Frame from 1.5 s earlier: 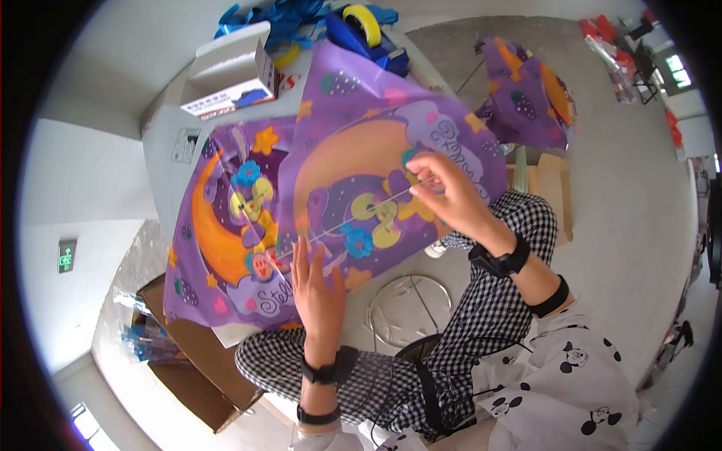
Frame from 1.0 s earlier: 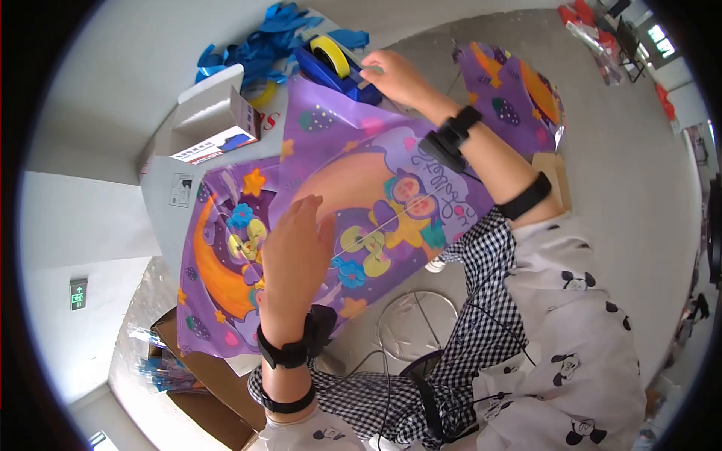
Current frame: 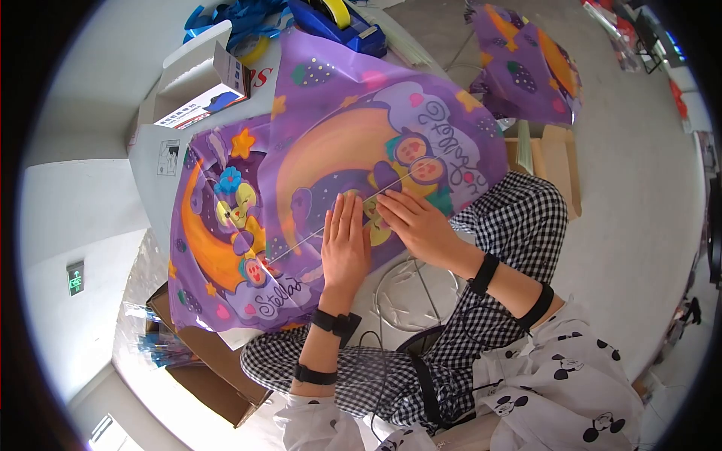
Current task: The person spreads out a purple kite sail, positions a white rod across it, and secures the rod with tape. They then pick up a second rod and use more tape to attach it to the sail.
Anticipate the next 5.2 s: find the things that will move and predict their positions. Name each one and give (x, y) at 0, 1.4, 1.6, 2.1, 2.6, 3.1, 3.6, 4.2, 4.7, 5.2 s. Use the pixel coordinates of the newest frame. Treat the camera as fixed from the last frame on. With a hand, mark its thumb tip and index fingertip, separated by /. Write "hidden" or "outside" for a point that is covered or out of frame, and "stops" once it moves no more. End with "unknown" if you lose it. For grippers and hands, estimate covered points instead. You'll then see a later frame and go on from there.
strip of clear tape: hidden hidden hidden (351, 8) (426, 67) (464, 129) (466, 136) (388, 263) (328, 281) (356, 242)
left hand: (365, 228)/(357, 198) (329, 145)/(305, 115) (349, 79)/(340, 70) (347, 41)/(368, 42) (350, 40)/(367, 43) (363, 32)/(366, 41) (373, 40)/(368, 42) (138, 284)/(132, 264) (219, 345)/(213, 342) (240, 299)/(241, 299)
right hand: (396, 228)/(384, 207) (412, 57)/(410, 47) (362, 17)/(375, 24) (346, 9)/(353, 19) (500, 136)/(500, 142) (547, 248)/(549, 252) (545, 247)/(546, 250) (551, 246)/(556, 238) (499, 219)/(497, 207) (485, 165)/(484, 167)

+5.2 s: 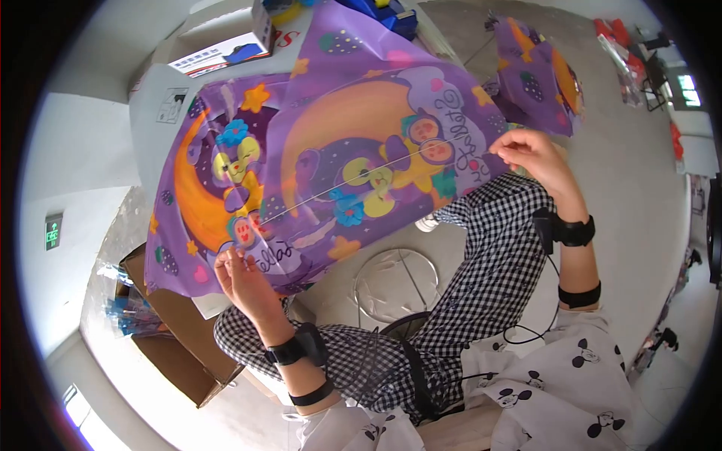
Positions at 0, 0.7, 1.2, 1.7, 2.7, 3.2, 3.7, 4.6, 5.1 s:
strip of clear tape: (367, 203) (371, 171) (368, 174) (368, 173) (361, 177) stops
left hand: (227, 255)/(228, 255) (241, 235)/(244, 239) (250, 229)/(251, 231) (255, 227)/(255, 228) (260, 223)/(258, 225) stops
right hand: (497, 150)/(495, 152) (481, 132)/(484, 133) (474, 130)/(483, 118) (474, 130)/(482, 119) (473, 130)/(481, 120) (473, 131)/(481, 119) (473, 129)/(479, 121) (471, 130)/(480, 128) (289, 203)/(281, 197)

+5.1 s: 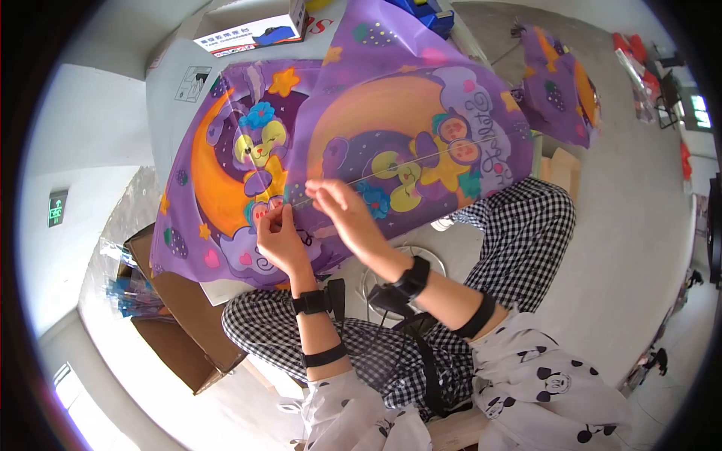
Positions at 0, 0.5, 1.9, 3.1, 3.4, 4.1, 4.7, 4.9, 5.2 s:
purple kite sail: (395, 130) (395, 130) (395, 130) (389, 115) (383, 99) (365, 110) (349, 97) (352, 191) (347, 205)
thin white rod: (386, 171) (386, 171) (386, 171) (359, 186) (354, 182) (352, 197) hidden hidden hidden
strip of clear tape: (389, 170) (380, 175) (387, 170) (331, 200) (320, 203) (304, 234) hidden hidden hidden
left hand: (286, 205)/(283, 209) (286, 206)/(283, 208) (287, 207)/(283, 211) (304, 240)/(285, 234) (299, 236)/(280, 229) (270, 247)/(248, 243) (253, 250)/(254, 237) (252, 250)/(255, 239) (244, 249)/(246, 239)
right hand: (320, 190)/(309, 184) (413, 160)/(394, 155) (311, 202)/(304, 197) (289, 197)/(281, 199) (283, 212)/(283, 208) (256, 251)/(253, 234) (256, 251)/(250, 238) (260, 244)/(250, 233) (267, 240)/(258, 222)

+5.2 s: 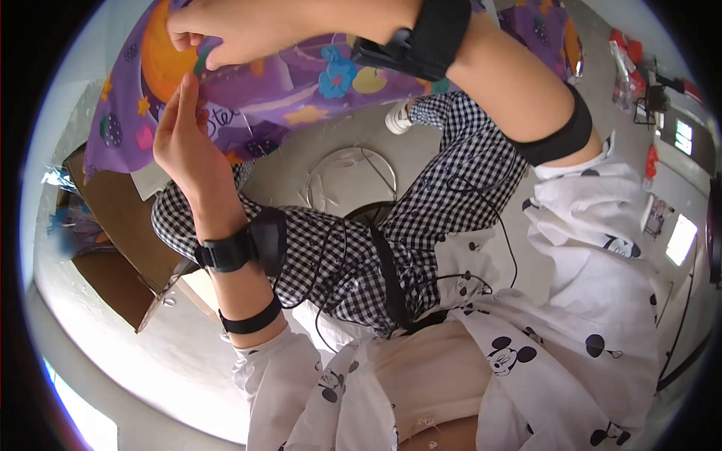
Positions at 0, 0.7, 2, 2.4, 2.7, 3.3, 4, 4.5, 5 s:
purple kite sail: (310, 68) outside outside outside outside outside outside outside outside
thin white rod: hidden (346, 21) (363, 24) (367, 19) (363, 21) (368, 32) hidden hidden (309, 63)
strip of clear tape: hidden (342, 40) (354, 46) (359, 40) (360, 36) (367, 38) (258, 81) (250, 86) (259, 75)
left hand: (186, 81)/(190, 75) (199, 79)/(203, 78) (204, 81)/(207, 81) (207, 77)/(208, 77) (213, 74)/(213, 74) (222, 72)/(222, 74) (232, 98)/(236, 87) (221, 92)/(233, 89) (218, 92)/(228, 84)
right hand: (221, 50)/(216, 34) outside outside outside outside outside (238, 53)/(187, 69) (237, 61)/(202, 79) (219, 22)/(240, 39)

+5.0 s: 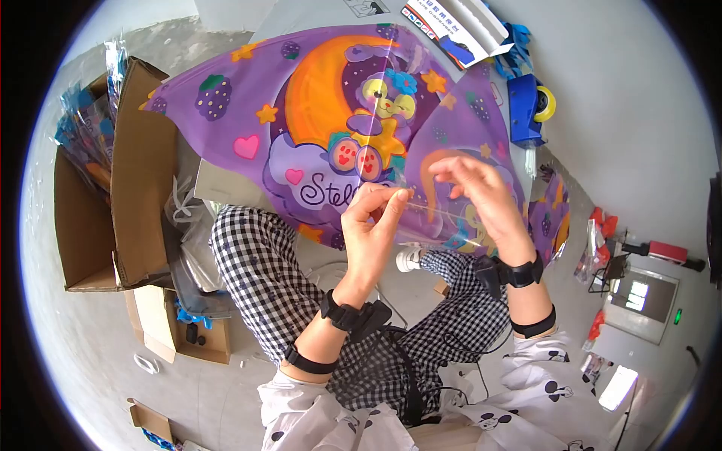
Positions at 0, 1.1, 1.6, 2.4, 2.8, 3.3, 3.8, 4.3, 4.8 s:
purple kite sail: (463, 152) (442, 186) (431, 181) (445, 199) (447, 201) (441, 198) (464, 203) (455, 178) (479, 155)
thin white rod: (446, 213) (431, 207) hidden hidden hidden hidden hidden (471, 230) hidden
strip of clear tape: (442, 212) (426, 206) hidden hidden hidden hidden (452, 220) (466, 228) hidden
left hand: (402, 195)/(406, 193) (421, 216)/(401, 205) (464, 239)/(452, 236) (484, 253)/(471, 265) (474, 271)/(472, 259) (473, 247)/(462, 246) (437, 217)/(427, 213) (422, 210)/(415, 207) (418, 217)/(411, 209)
right hand: (454, 158)/(435, 170) (368, 137)/(372, 140) (416, 209)/(417, 206) (467, 231)/(473, 227) (470, 236)/(476, 232) (471, 235)/(473, 229) (428, 211)/(420, 206) (441, 196)/(398, 173) (425, 207)/(423, 203)

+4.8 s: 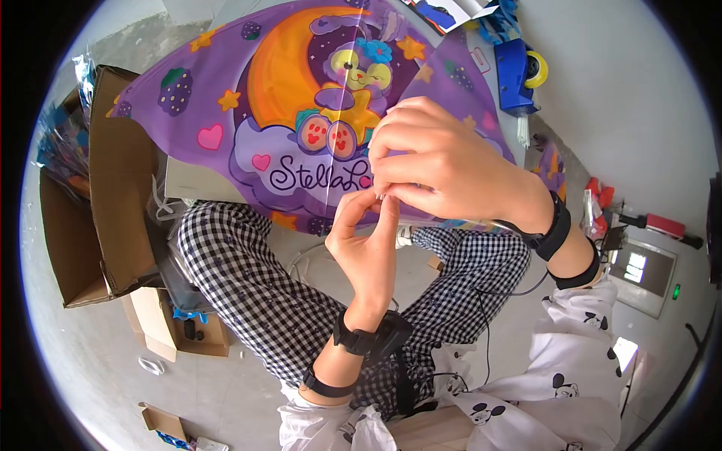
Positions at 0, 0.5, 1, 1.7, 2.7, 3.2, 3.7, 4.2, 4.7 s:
purple kite sail: (460, 124) (469, 134) (479, 152) (468, 162) (456, 153) (450, 142) (449, 140) (468, 146) (468, 146)
thin white rod: hidden hidden hidden (449, 187) (440, 161) (438, 159) (429, 174) (437, 187) (437, 187)
strip of clear tape: hidden hidden hidden (449, 187) (440, 161) (438, 159) (429, 174) (437, 187) (437, 187)
left hand: (393, 199)/(385, 190) (388, 203)/(383, 190) (386, 176)/(386, 179) (362, 170)/(352, 162) (372, 163)/(374, 124) (398, 204)/(401, 158) (401, 186)/(411, 148) (414, 200)/(425, 169) (440, 198)/(453, 175)
right hand: (396, 188)/(393, 185) (398, 190)/(401, 189) (420, 197)/(411, 189) (469, 238)/(482, 218) (428, 192)/(451, 167) (475, 195)/(495, 181) (462, 213)/(466, 197) (533, 143)/(536, 142) (526, 136)/(525, 138)

